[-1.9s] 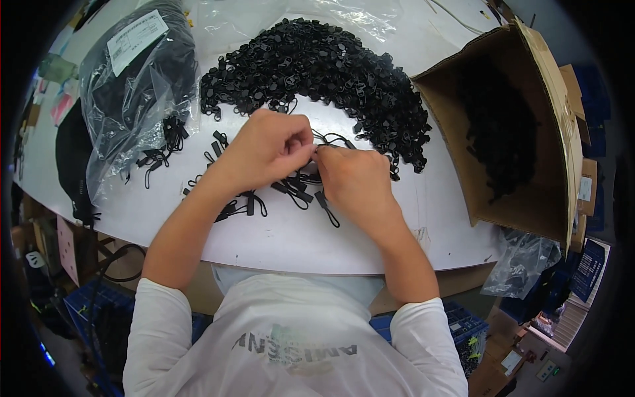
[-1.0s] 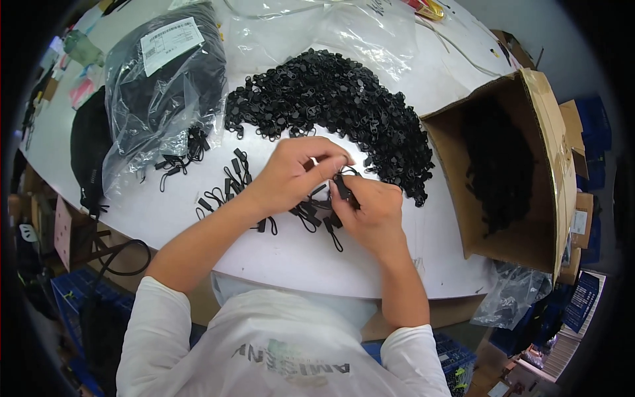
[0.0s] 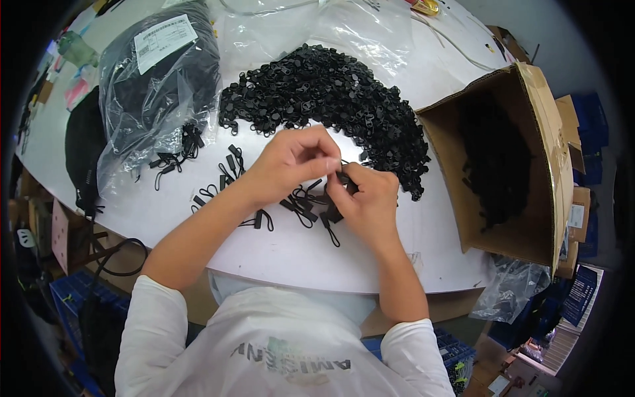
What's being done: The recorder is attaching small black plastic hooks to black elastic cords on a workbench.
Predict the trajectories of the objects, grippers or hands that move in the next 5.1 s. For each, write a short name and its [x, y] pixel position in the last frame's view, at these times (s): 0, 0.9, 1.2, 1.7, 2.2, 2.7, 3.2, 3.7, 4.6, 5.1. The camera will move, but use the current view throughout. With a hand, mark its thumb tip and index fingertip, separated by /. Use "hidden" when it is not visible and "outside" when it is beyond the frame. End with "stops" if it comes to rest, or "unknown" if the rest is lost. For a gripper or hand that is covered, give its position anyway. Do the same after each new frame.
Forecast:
black cord loop with tab: [344, 179] [309, 164] [461, 194] hidden hidden hidden hidden hidden hidden hidden
black cord loop with tab: hidden hidden hidden [344, 162] [330, 160] [322, 160] [320, 164] [324, 168] [330, 181] [336, 178]
small black plastic hook: hidden hidden hidden hidden [298, 134] [312, 156] [313, 160] [322, 167] [325, 169] [327, 170]
left hand: [335, 176]/[335, 163] [304, 142]/[289, 143] [281, 126]/[264, 120] [286, 135]/[278, 124] [290, 136]/[288, 130] [300, 155]/[298, 148] [302, 156]/[299, 156] [317, 154]/[306, 162] [322, 166]/[314, 175] [325, 149]/[327, 146]
right hand: [333, 175]/[342, 179] [325, 188]/[328, 188] [494, 180]/[483, 169] [357, 155]/[351, 164] [336, 165]/[335, 159] [325, 166]/[325, 155] [321, 169]/[322, 161] [315, 172]/[324, 168] [318, 177]/[328, 177] [323, 178]/[334, 180]

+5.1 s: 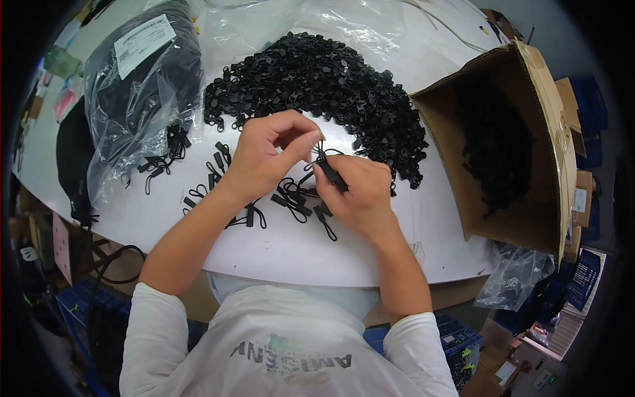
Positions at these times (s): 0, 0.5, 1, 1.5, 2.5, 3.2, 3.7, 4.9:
black cord loop with tab: [329, 170] [334, 166] [332, 168] [328, 167] [321, 170] [463, 173] hidden hidden
small black plastic hook: [319, 162] hidden hidden hidden hidden [474, 166] hidden hidden
left hand: [315, 140]/[318, 136] [307, 154]/[325, 143] [308, 159]/[326, 148] [308, 153]/[315, 146] [311, 157]/[308, 153] [263, 136]/[242, 124] [249, 126]/[247, 115] [297, 151]/[294, 145]
right hand: [316, 170]/[327, 172] [320, 164]/[328, 161] [321, 168]/[329, 166] [318, 165]/[328, 167] [310, 171]/[323, 177] [487, 162]/[470, 148] [387, 133]/[371, 124] [324, 159]/[324, 151]

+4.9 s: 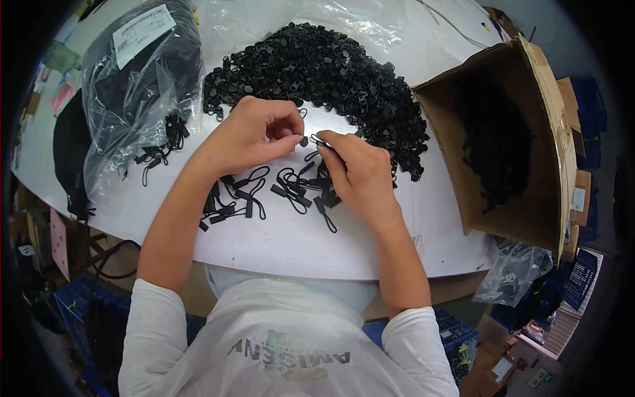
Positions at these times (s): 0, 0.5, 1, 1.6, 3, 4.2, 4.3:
black cord loop with tab: [323, 144] [315, 165] [325, 180] [331, 157] [331, 158] [323, 156] [329, 165]
small black plastic hook: [304, 142] [308, 166] [313, 182] hidden hidden [319, 156] hidden
left hand: [297, 141]/[294, 135] [299, 160]/[301, 156] [304, 177]/[309, 170] [320, 146]/[309, 165] [308, 151]/[323, 140] [319, 154]/[312, 150] [322, 154]/[310, 150]
right hand: [325, 149]/[324, 141] [321, 165]/[320, 159] [317, 184]/[318, 180] [317, 158]/[328, 154] [322, 160]/[328, 159] [319, 167]/[329, 169] [318, 168]/[329, 171]

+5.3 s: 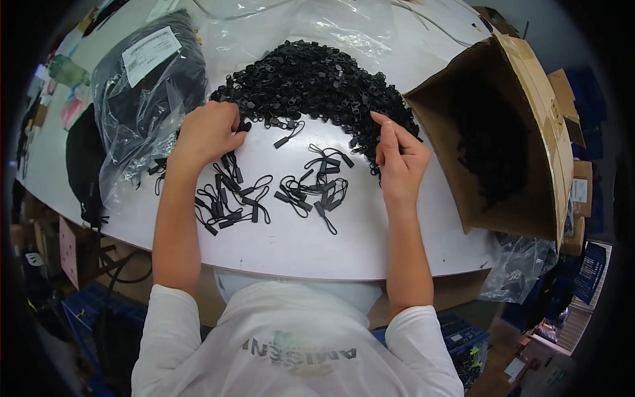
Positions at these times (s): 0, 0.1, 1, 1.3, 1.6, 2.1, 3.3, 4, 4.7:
black cord loop with tab: hidden hidden [327, 153] [324, 153] [326, 152] [327, 153] [333, 173] [338, 170] [321, 169]
small black plastic hook: [244, 126] [245, 125] [292, 140] [303, 155] [301, 152] [302, 156] [309, 171] hidden hidden
left hand: [237, 135]/[228, 128] [236, 135]/[228, 129] [281, 138]/[279, 133] [297, 151]/[294, 148] [295, 149]/[292, 146] [298, 152]/[295, 149] [298, 168]/[300, 161] [310, 155]/[303, 152] [310, 144]/[302, 158]
right hand: [386, 124]/[372, 119] [381, 129]/[368, 126] [333, 153]/[335, 162] [333, 159]/[333, 158] [336, 153]/[351, 174] [328, 156]/[342, 168] [315, 173]/[315, 171] [316, 170]/[320, 172] [313, 176]/[324, 169]

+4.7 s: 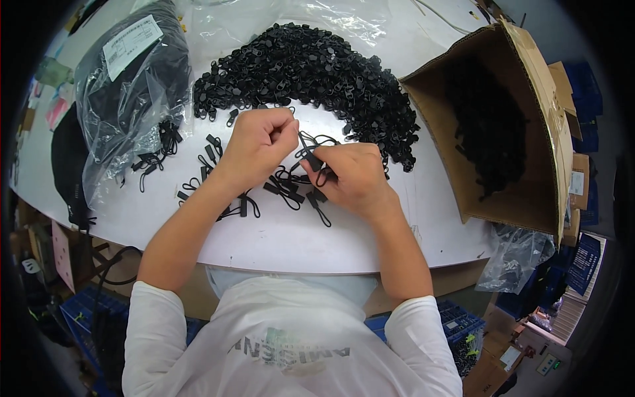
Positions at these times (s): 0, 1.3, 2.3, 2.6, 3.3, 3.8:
black cord loop with tab: [312, 158] [318, 153] [283, 147] [455, 153] hidden hidden
small black plastic hook: hidden hidden hidden hidden [271, 122] [294, 147]
left hand: [300, 132]/[292, 146] [306, 139]/[306, 137] [276, 125]/[247, 132] [218, 113]/[193, 117] [260, 124]/[260, 121] [285, 145]/[283, 138]
right hand: [304, 165]/[316, 158] [308, 154]/[320, 154] [299, 172]/[310, 171] [483, 140]/[468, 131] [329, 133]/[332, 137] [311, 148]/[316, 142]

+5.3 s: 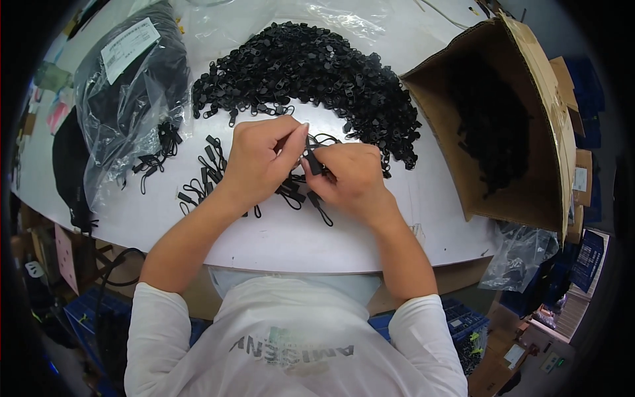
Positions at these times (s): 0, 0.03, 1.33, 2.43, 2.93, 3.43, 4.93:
black cord loop with tab: [313, 161] [312, 160] [319, 158] [312, 149] [306, 155] [296, 159] hidden
left hand: [302, 134]/[299, 143] [305, 134]/[305, 141] [302, 142]/[312, 133] [301, 144]/[309, 134] [306, 156]/[306, 148] [291, 156]/[272, 150] [270, 162]/[268, 99]
right hand: [308, 164]/[317, 162] [307, 164]/[317, 163] [306, 154]/[312, 152] [308, 152]/[319, 156] [303, 166]/[314, 170] [307, 178]/[324, 183] [340, 144]/[332, 143]

